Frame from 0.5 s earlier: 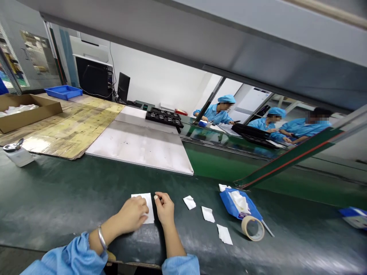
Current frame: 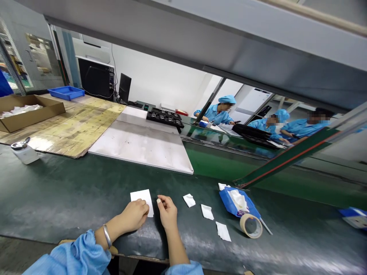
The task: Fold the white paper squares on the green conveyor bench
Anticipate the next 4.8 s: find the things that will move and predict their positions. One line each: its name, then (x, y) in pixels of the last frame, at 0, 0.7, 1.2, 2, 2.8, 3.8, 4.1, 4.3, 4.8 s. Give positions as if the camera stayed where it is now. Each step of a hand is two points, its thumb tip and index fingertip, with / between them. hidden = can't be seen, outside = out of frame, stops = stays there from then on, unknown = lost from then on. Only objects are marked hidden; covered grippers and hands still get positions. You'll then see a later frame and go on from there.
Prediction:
left hand: (145, 215)/(146, 216) (144, 209)/(146, 212) (148, 218)/(150, 218) (147, 214)/(149, 214) (137, 195)/(142, 193) (140, 207)/(142, 210) (138, 204)/(142, 206) (134, 194)/(138, 190) (135, 191)/(137, 188)
right hand: (160, 200)/(158, 197) (156, 218)/(152, 216) (160, 215)/(156, 213) (159, 215)/(156, 213) (151, 221)/(146, 217) (146, 224)/(144, 212) stops

